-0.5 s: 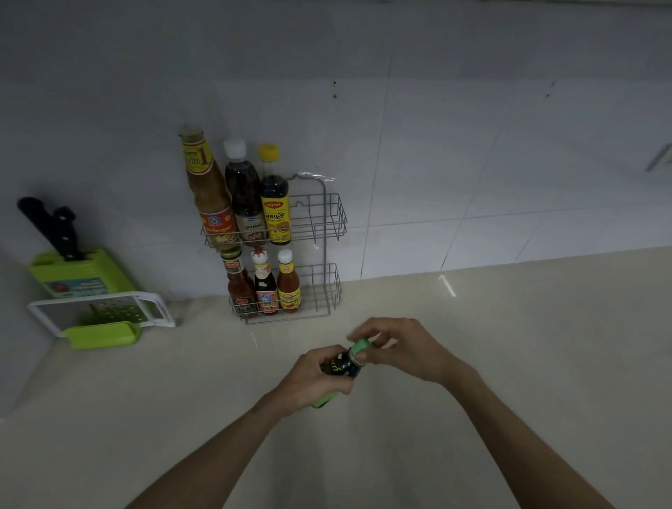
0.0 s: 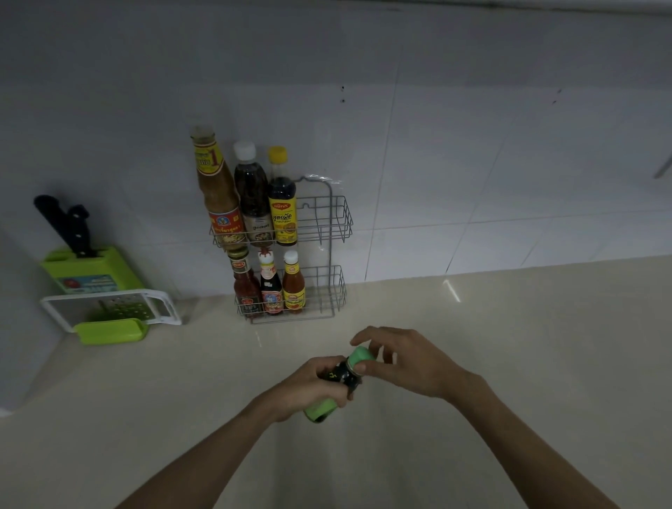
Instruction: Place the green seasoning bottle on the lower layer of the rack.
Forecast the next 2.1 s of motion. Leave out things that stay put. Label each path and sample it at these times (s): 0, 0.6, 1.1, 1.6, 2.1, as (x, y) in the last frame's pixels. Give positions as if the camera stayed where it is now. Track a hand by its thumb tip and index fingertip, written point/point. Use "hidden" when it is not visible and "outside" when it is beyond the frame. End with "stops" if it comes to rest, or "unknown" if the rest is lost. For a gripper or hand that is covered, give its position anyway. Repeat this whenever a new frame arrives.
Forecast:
green-capped seasoning bottle: (337, 385) (349, 350) (332, 290) (313, 278) (313, 289)
left hand: (348, 401)/(360, 387) (352, 397)/(354, 375) (325, 336)/(294, 298) (314, 313)/(298, 273) (314, 317)/(288, 278)
right hand: (358, 367)/(356, 346) (360, 305)/(359, 314) (323, 304)/(329, 281) (310, 287)/(312, 270) (313, 300)/(314, 281)

